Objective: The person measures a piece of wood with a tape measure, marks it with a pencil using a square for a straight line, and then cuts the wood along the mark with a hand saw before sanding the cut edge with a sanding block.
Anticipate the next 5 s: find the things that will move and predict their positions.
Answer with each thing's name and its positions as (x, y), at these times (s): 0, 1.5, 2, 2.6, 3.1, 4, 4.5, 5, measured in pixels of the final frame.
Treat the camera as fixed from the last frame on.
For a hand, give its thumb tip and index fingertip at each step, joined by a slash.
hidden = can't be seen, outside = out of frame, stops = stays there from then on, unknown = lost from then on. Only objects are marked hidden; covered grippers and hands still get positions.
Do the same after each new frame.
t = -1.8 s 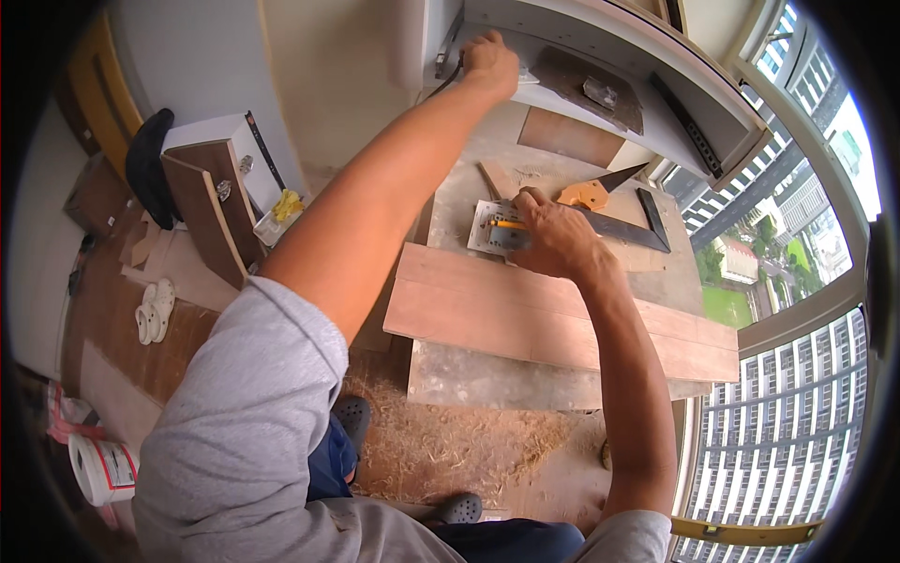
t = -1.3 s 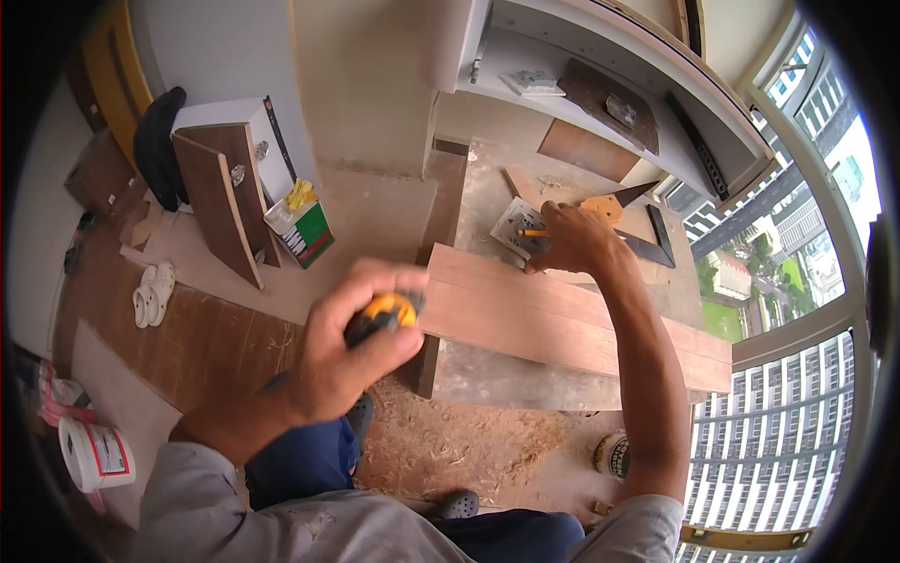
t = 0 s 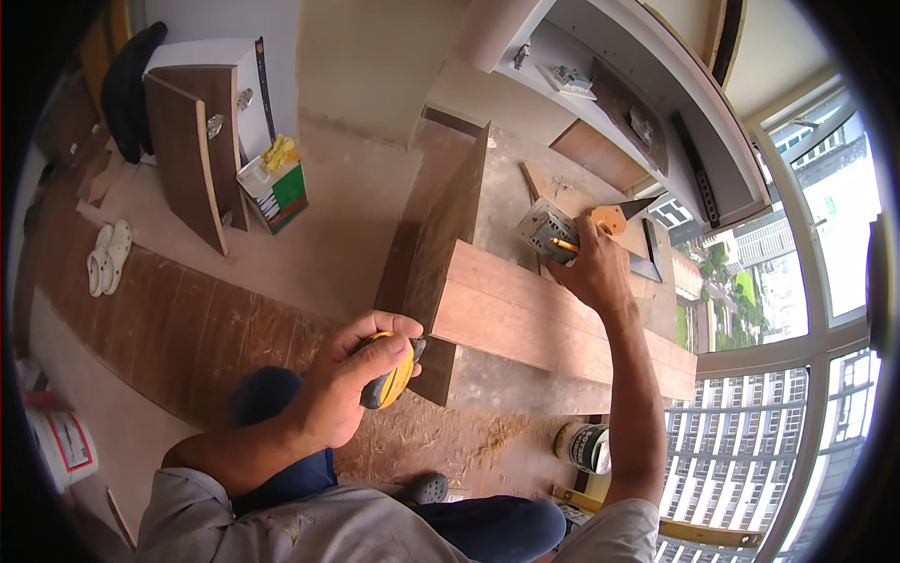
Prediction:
yellow and black tape measure: (388, 372) (401, 381) (398, 376) (402, 375) (407, 386) (428, 483) (294, 371) (387, 288)
yellow pencil: (565, 245) (610, 156) (636, 112) (582, 229) (653, 87) (495, 458) (651, 457) (649, 389)
white electrical socket plate: (557, 236) (594, 153) (610, 111) stops
white electrical socket plate: (537, 225) (537, 225) (537, 225) (557, 223) (608, 97) hidden hidden (593, 87)
left hand: (397, 338)/(411, 328) (404, 338)/(426, 342) (401, 332)/(422, 337) (403, 329)/(424, 336) (408, 334)/(429, 350) (484, 479)/(489, 437) (335, 322)/(318, 317) (434, 260)/(414, 260)
right hand: (550, 259)/(577, 235) (584, 153)/(592, 174) (609, 94)/(632, 122) (561, 232)/(581, 247) (627, 80)/(637, 103) (466, 467)/(467, 466) (692, 432)/(687, 438) (639, 385)/(637, 376)

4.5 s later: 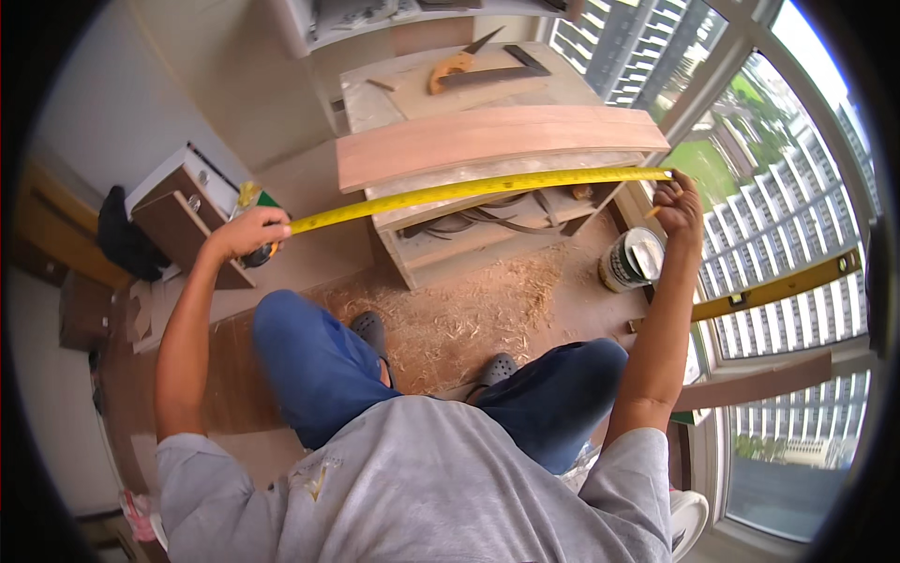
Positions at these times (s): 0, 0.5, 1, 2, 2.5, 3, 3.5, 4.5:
yellow and black tape measure: (259, 249) (299, 188) (216, 245) (197, 247) (204, 242) (205, 246) (206, 247) (242, 210)
yellow pencil: (655, 210) (583, 144) (473, 127) (403, 131) (415, 130) (415, 130) (418, 130) (530, 110)
left hand: (289, 229)/(283, 237) (329, 163)/(321, 172) (237, 223)/(235, 235) (216, 219)/(208, 230) (222, 216)/(216, 223) (223, 217)/(217, 224) (224, 217)/(218, 224) (268, 183)/(255, 194)
right hand: (674, 161)/(674, 170) (565, 146)/(566, 143) (457, 118)/(460, 111) (418, 138)/(417, 136) (422, 140)/(429, 134) (421, 141)/(428, 133) (423, 143)/(428, 134) (537, 117)/(540, 117)

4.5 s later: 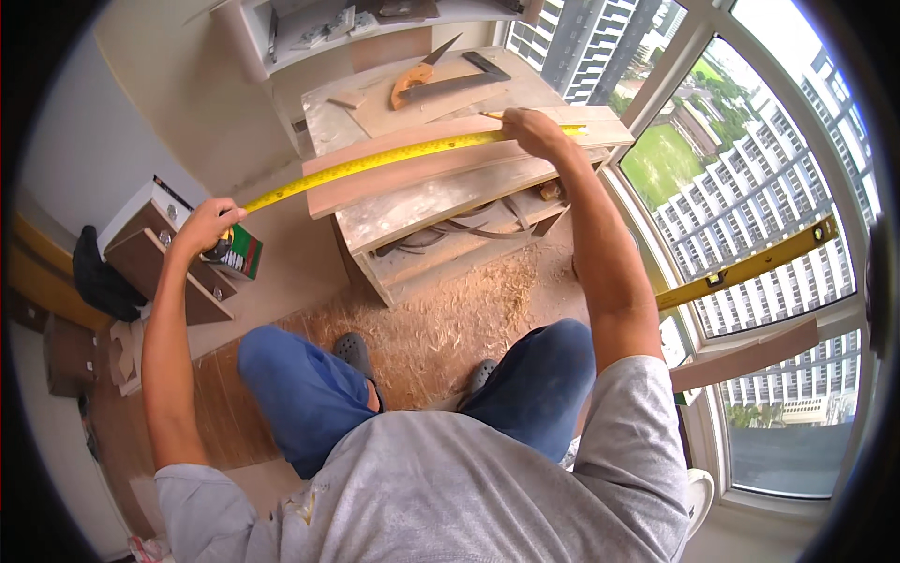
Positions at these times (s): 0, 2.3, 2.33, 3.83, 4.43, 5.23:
yellow and black tape measure: (217, 242) (256, 228) (256, 230) (279, 223) stops
yellow pencil: (496, 117) (540, 131) (534, 132) (556, 164) (550, 162) (549, 167)
left hand: (240, 211)/(228, 223) (307, 184)/(292, 191) (303, 188)/(288, 195) (297, 192)/(281, 200) stops
right hand: (504, 124)/(507, 123) (572, 110)/(538, 120) (561, 109)/(531, 121) (518, 146)/(516, 143) stops

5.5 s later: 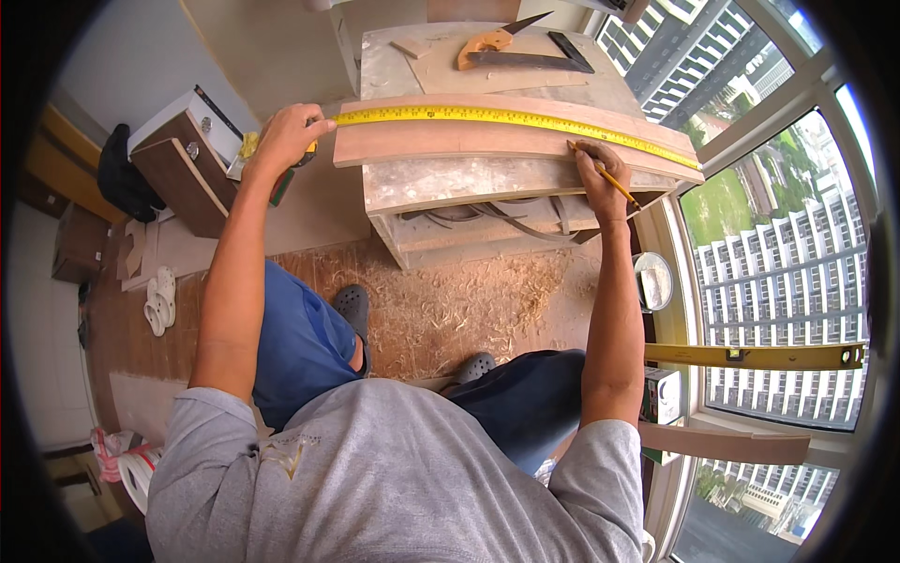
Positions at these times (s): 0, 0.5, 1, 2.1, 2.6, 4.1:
yellow and black tape measure: (301, 151) (321, 150) (340, 151) (399, 75) (394, 68) (394, 68)
yellow pencil: (609, 176) (609, 179) (641, 175) (600, 229) (597, 233) (718, 276)
metal try square with black handle: (548, 62) (548, 62) (548, 62) (548, 62) (546, 44) (704, 196)
left hand: (332, 119)/(314, 125) (353, 119)/(333, 122) (378, 116)/(366, 116) (435, 44)/(416, 46) (504, 53)/(500, 41) unknown
right hand: (582, 150)/(580, 142) (582, 149)/(580, 142) (621, 134)/(608, 133) (556, 196)/(519, 208) (560, 200)/(527, 211) (710, 240)/(699, 243)

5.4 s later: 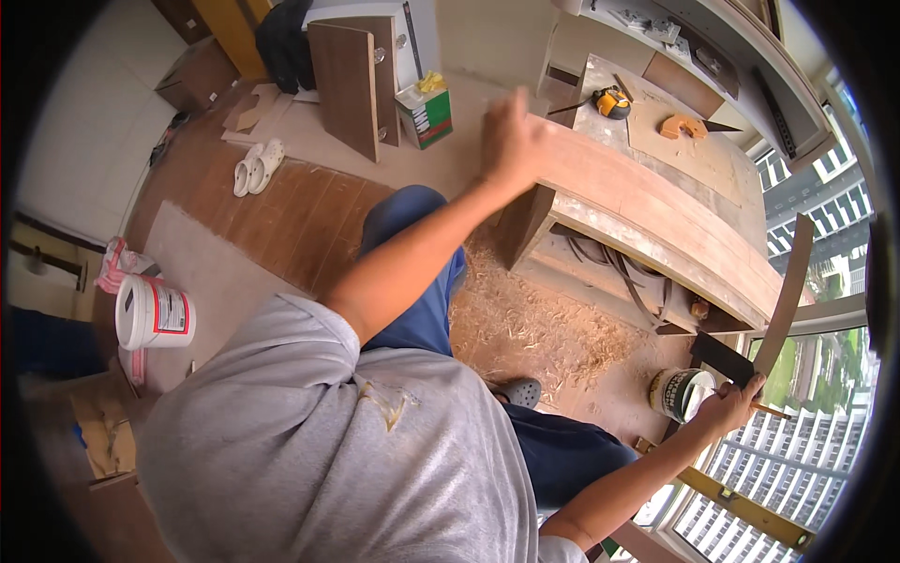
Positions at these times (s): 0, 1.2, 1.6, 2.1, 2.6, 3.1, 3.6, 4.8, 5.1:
yellow pencil: (757, 407) (753, 395) (763, 409) (715, 331) (700, 296) (734, 323) (736, 322) (740, 273) (726, 237)
metal try square with black handle: (780, 321) (774, 323) (779, 353) (742, 280) (720, 255) (702, 251) (701, 252) (701, 245) (706, 246)
left hand: (561, 134)/(536, 96) (595, 214)/(596, 158) (708, 285)/(730, 275) (681, 167)/(675, 147) (670, 175)/(667, 151) (666, 175)/(664, 152) (666, 176)/(664, 154) (674, 191)/(667, 158) (674, 190)/(666, 159)
right hand: (764, 374)/(754, 370) (752, 356)/(748, 354) (765, 372)/(761, 353) (694, 308)/(682, 306) (687, 296)/(677, 303) (725, 323)/(716, 329) (729, 324)/(718, 332) (745, 261)/(736, 251) (725, 224)/(719, 219)

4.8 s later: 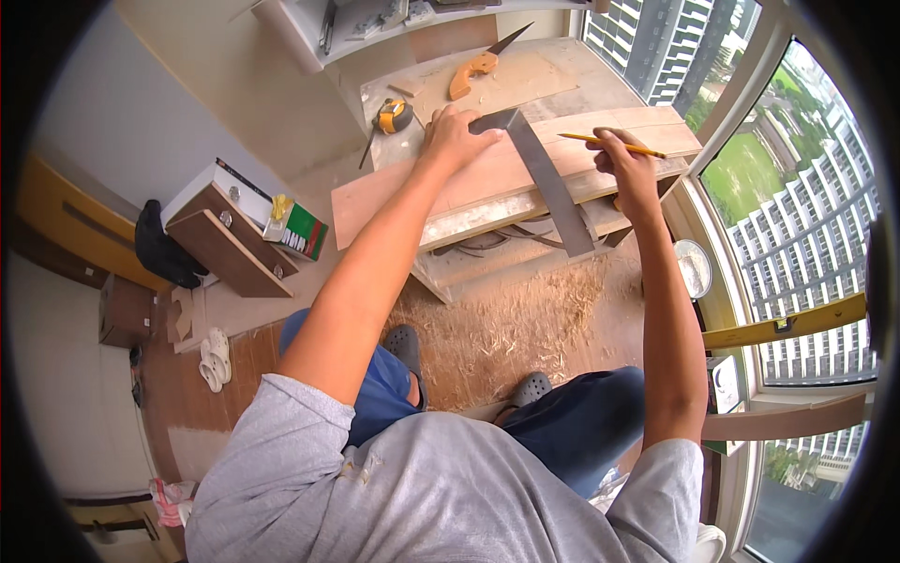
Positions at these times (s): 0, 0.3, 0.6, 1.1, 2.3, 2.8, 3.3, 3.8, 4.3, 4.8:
yellow pencil: (613, 144) (580, 124) (590, 128) (586, 123) (657, 188) (680, 278) (628, 260) (619, 262) (633, 260) (504, 120)
metal try square with black handle: (540, 163) (545, 161) (534, 162) (522, 163) (543, 166) (475, 52) (477, 71) (469, 87) stops
long wooden plank: (520, 139) (522, 138) (517, 145) (498, 143) (519, 144) (519, 144) (519, 144) (509, 145) (481, 122) (347, 102)
long wooden plank: (525, 169) (529, 168) (509, 176) (499, 175) (524, 171) stops
left hand: (502, 133)/(477, 111) (500, 132)/(477, 113) (518, 132)/(496, 114) (511, 132)/(490, 118) (506, 131)/(483, 108) (440, 75)/(420, 83) (441, 73)/(430, 87) (493, 169)/(469, 130) (473, 135)/(456, 122) (348, 185)/(313, 166)
right hand: (607, 130)/(594, 129) (567, 115)/(561, 116) (583, 122)/(577, 119) (576, 119)/(569, 115) (642, 178)/(635, 175) (683, 275)/(684, 252) (623, 252)/(620, 240) (615, 248)/(610, 239) (632, 242)/(619, 239) (516, 122)/(515, 117)

